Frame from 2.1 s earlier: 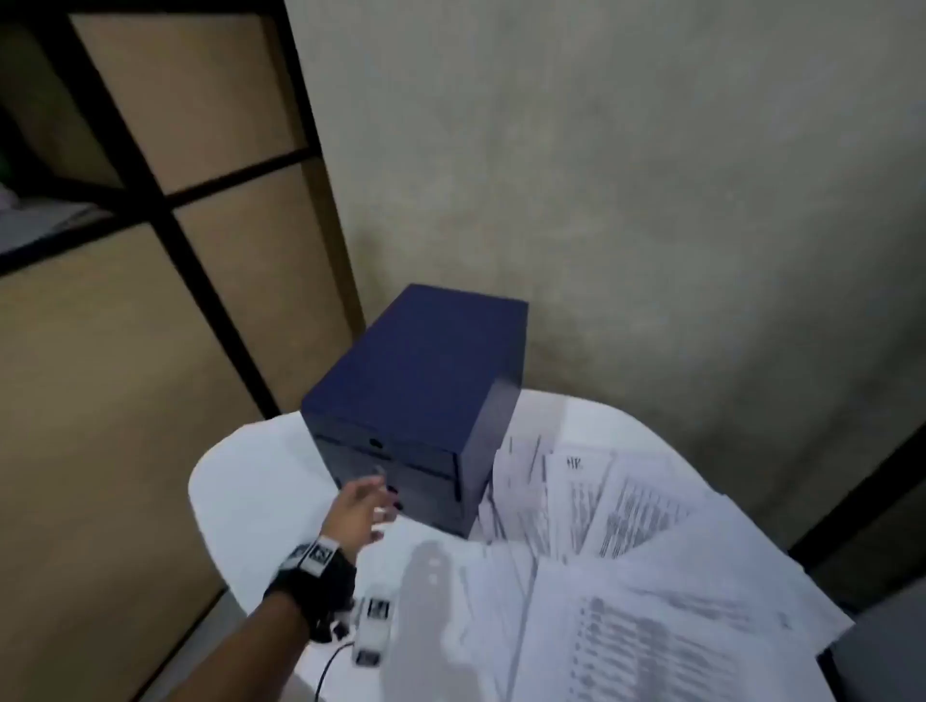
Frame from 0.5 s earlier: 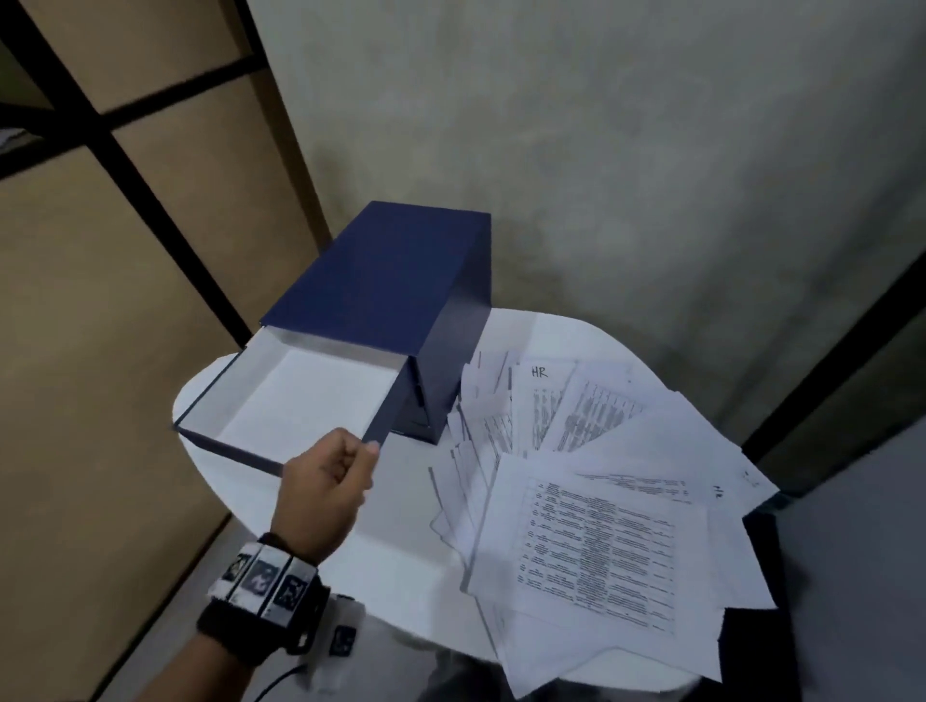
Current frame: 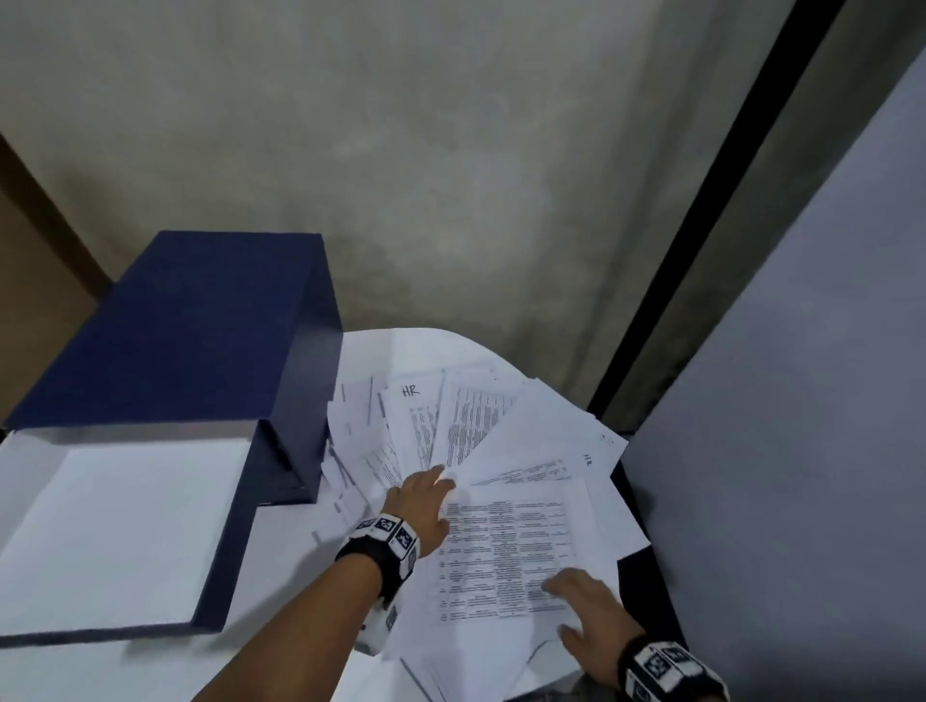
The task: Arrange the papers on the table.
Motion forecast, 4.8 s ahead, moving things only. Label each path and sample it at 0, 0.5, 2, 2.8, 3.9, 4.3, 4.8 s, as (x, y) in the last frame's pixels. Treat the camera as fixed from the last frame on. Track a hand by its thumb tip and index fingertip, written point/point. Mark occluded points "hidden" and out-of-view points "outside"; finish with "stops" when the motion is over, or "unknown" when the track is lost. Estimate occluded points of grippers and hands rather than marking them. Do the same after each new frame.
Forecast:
stack of white printed papers: (485, 521) (487, 523) (558, 456) (481, 408) (452, 512) (425, 511) (429, 474)
left hand: (446, 518)/(448, 484) (463, 524)/(441, 482) (448, 461)/(447, 445) (387, 495)/(396, 482) (316, 600)/(288, 611) (311, 586)/(293, 610) (297, 559)/(294, 559)
right hand: (565, 631)/(541, 599) (545, 599)/(544, 558) (566, 445)/(555, 452) (511, 431)/(502, 412) (518, 480)/(559, 471) (496, 513)/(526, 476) (524, 477)/(530, 463)

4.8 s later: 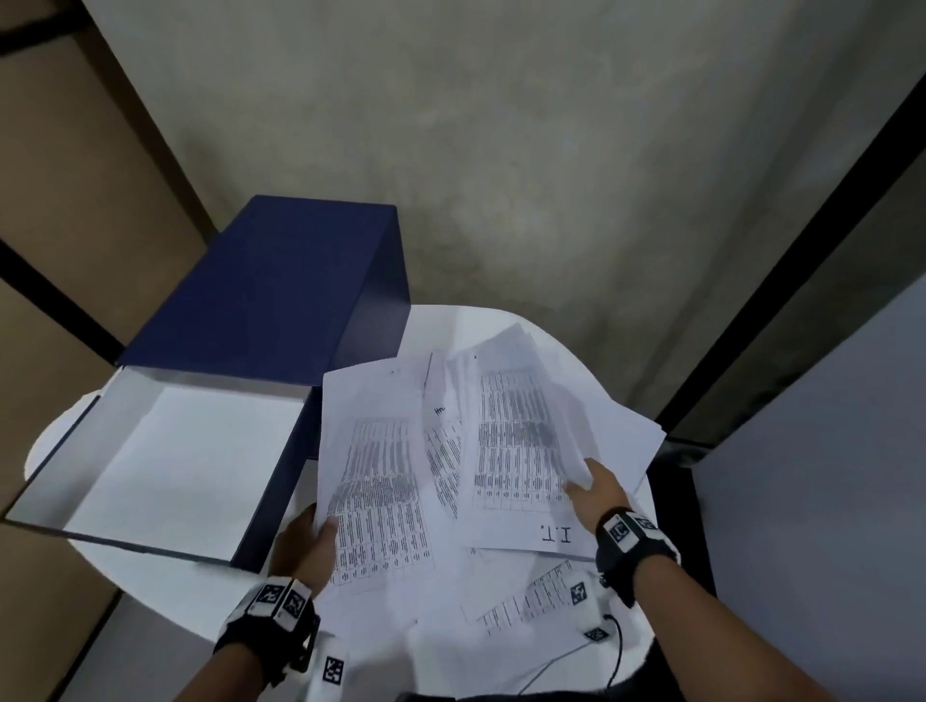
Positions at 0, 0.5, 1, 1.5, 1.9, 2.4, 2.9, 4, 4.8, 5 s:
stack of white printed papers: (456, 470) (486, 440) (537, 397) (551, 464) (568, 519) (545, 530) (551, 531) (573, 555) (542, 543) (541, 544)
left hand: (335, 518)/(334, 516) (415, 468)/(410, 463) (477, 451)/(466, 437) (507, 488)/(496, 476) (447, 523)/(409, 510) (470, 521)/(438, 515) (425, 495)/(420, 488) (459, 536)/(449, 529) (425, 516)/(415, 512) (419, 486)/(410, 476)
right hand: (569, 481)/(578, 466) (569, 481)/(568, 454) (573, 490)/(584, 453) (593, 516)/(591, 502) (651, 586)/(648, 577) (623, 589)/(618, 575) (634, 592)/(627, 576) (663, 551)/(629, 569) (615, 595)/(621, 580) (614, 591)/(616, 576)

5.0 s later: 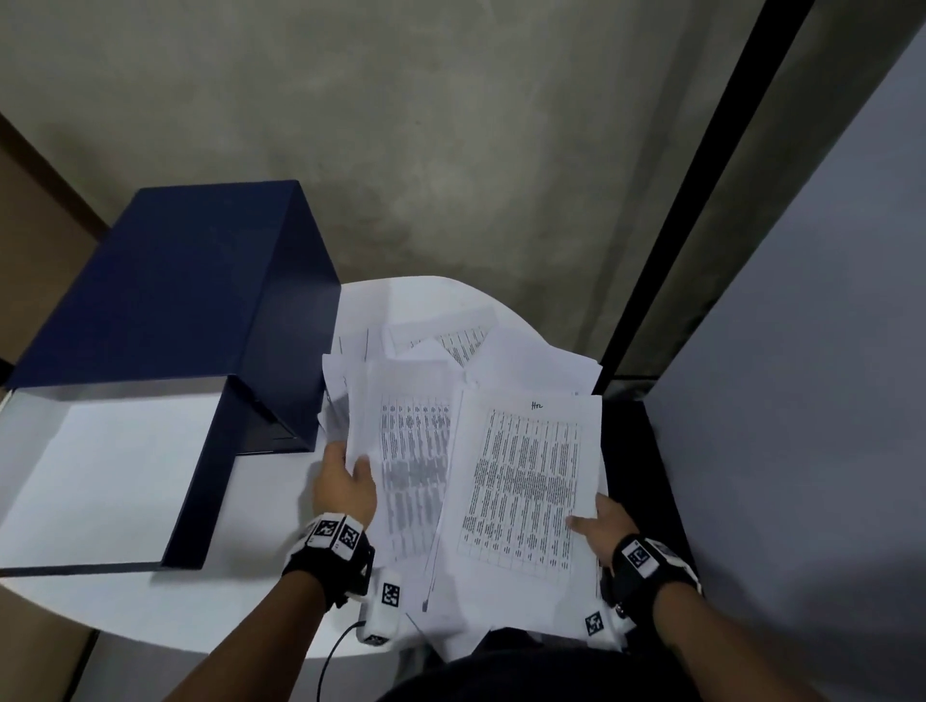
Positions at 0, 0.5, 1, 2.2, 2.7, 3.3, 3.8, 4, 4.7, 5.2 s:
stack of white printed papers: (492, 489) (480, 454) (509, 526) (501, 523) (503, 512) (475, 478) (490, 500) (484, 505) (414, 471) (422, 484)
left hand: (362, 457)/(353, 449) (339, 356)/(329, 350) (405, 485)/(397, 496) (403, 463)/(338, 459) (367, 444)/(326, 435) (362, 374)/(347, 331) (421, 481)/(414, 435) (416, 486)/(403, 461) (366, 484)/(354, 478) (356, 502)/(342, 501)
right hand: (567, 519)/(568, 505) (574, 514)/(575, 505) (559, 499)/(565, 502) (571, 531)/(572, 508) (576, 518)/(578, 497) (561, 515)/(577, 495) (556, 490)/(567, 501) (549, 528)/(552, 485) (511, 474)/(512, 455) (540, 439)/(561, 436)

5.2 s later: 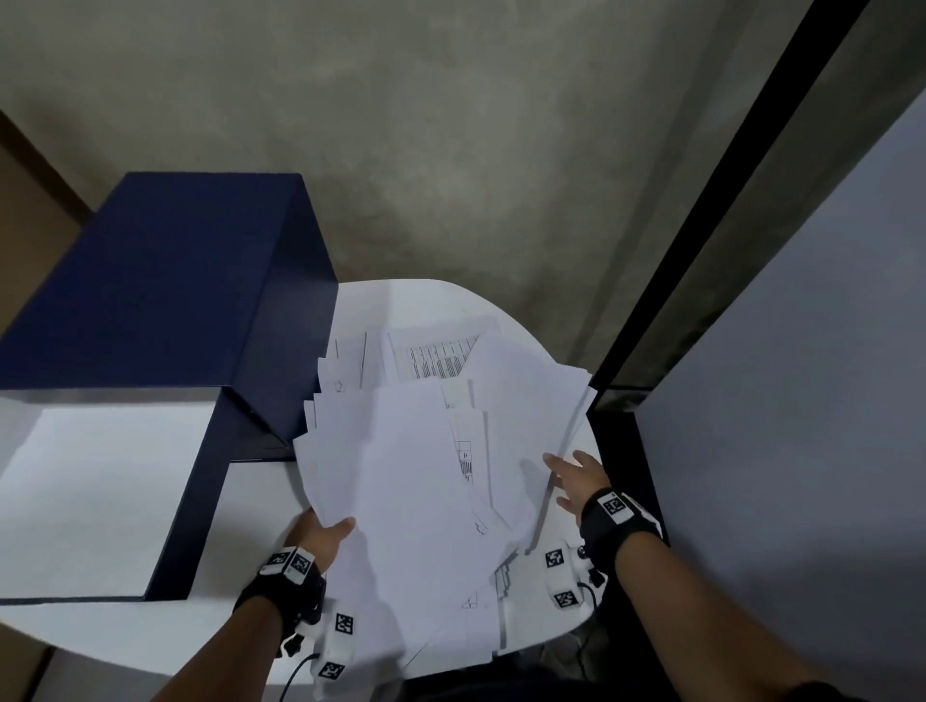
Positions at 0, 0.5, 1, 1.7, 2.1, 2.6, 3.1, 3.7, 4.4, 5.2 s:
stack of white printed papers: (420, 499) (428, 492) (437, 484) (431, 464) (424, 509) (486, 484) (523, 516) (507, 505) (486, 479) (513, 516)
left hand: (350, 518)/(335, 515) (350, 519)/(337, 513) (352, 520)/(339, 513) (339, 478)/(339, 505) (355, 518)/(340, 495) (420, 484)/(408, 459) (368, 475)/(341, 457) (316, 450)/(312, 442) (317, 391)/(318, 371) (356, 499)/(337, 485)
right hand: (544, 457)/(563, 453) (529, 460)/(540, 469) (560, 437)/(566, 420) (509, 438)/(508, 419) (510, 499)/(511, 490) (528, 500)/(537, 491) (578, 530)/(594, 529) (568, 512)/(577, 507) (560, 529)/(561, 518) (562, 533)/(565, 514)

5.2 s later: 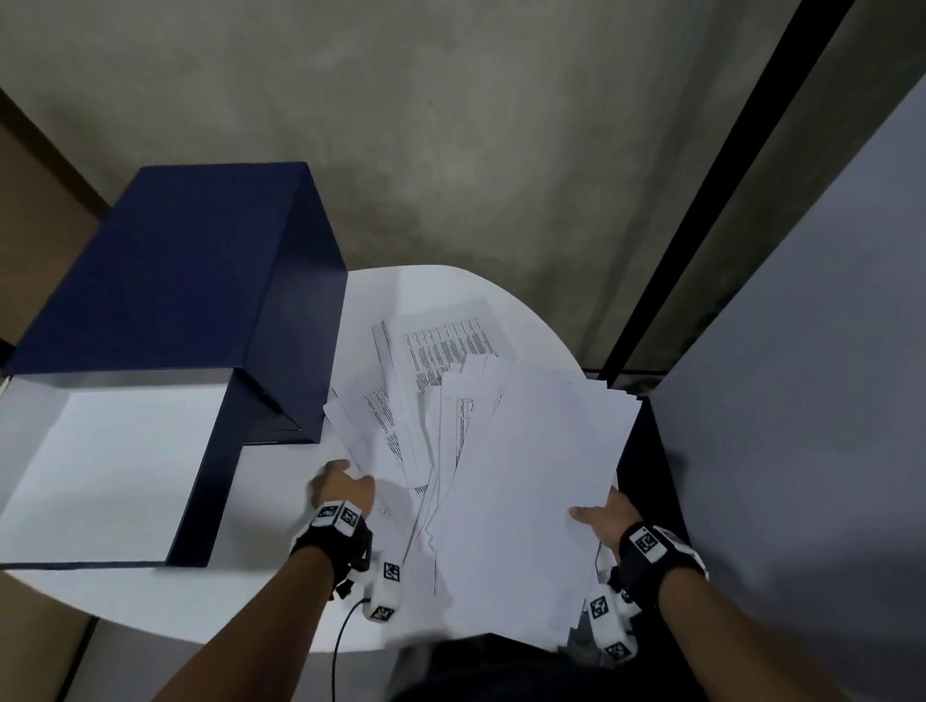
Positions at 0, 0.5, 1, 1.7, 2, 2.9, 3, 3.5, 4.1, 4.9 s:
stack of white printed papers: (521, 495) (518, 495) (521, 497) (503, 483) (526, 490) (517, 497) (516, 498) (512, 496) (505, 480) (517, 491)
left hand: (368, 479)/(349, 466) (376, 474)/(370, 477) (379, 437)/(365, 430) (359, 380)/(346, 373) (427, 467)/(413, 453) (333, 479)/(335, 480) (327, 457)/(329, 464) (237, 354)/(247, 347) (361, 437)/(359, 430) (402, 438)/(369, 430)
right hand: (571, 512)/(574, 494) (571, 509)/(574, 493) (572, 514)/(575, 495) (572, 493)/(574, 490) (609, 464)/(574, 488) (569, 525)/(574, 502) (570, 523)/(573, 501) (563, 518)/(568, 497) (581, 465)/(575, 493) (571, 511)/(578, 499)

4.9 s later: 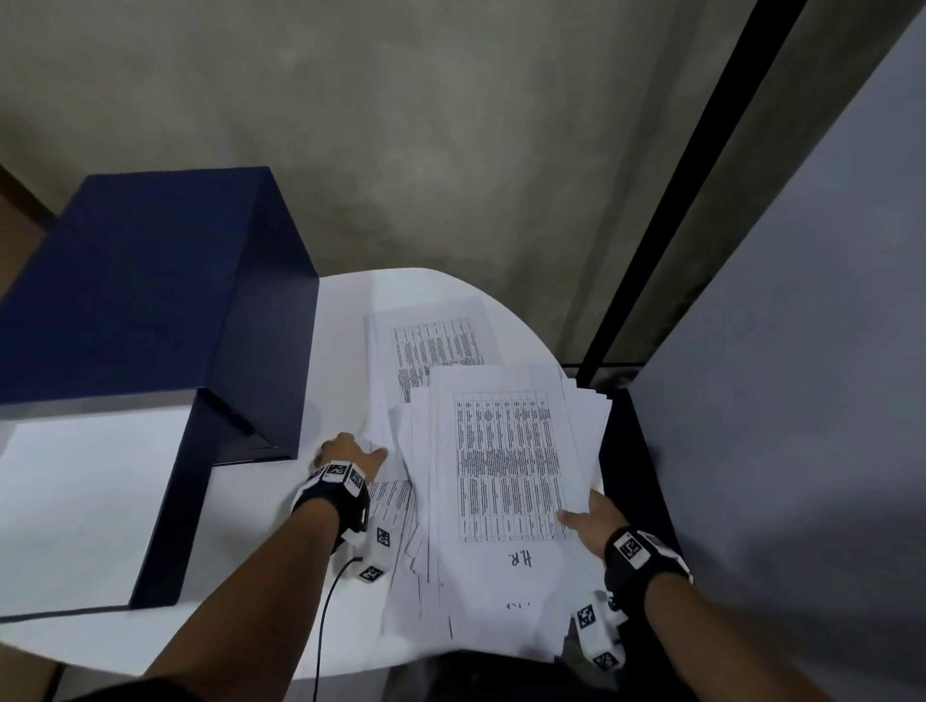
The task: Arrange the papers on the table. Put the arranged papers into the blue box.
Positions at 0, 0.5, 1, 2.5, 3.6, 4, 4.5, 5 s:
stack of white printed papers: (503, 495) (504, 497) (512, 497) (492, 481) (460, 335) (458, 370) (454, 377) (453, 391)
left hand: (383, 449)/(349, 442) (403, 436)/(355, 437) (392, 436)/(380, 425) (420, 493)/(416, 458) (390, 384)/(375, 364) (363, 405)/(362, 378) (358, 428)/(360, 371) (352, 423)/(365, 390)
right hand: (558, 513)/(564, 499) (558, 513)/(561, 500) (573, 517)/(572, 499) (539, 499)/(558, 473) (538, 395)/(539, 375) (549, 405)/(546, 371) (539, 414)/(535, 381) (544, 431)/(530, 399)

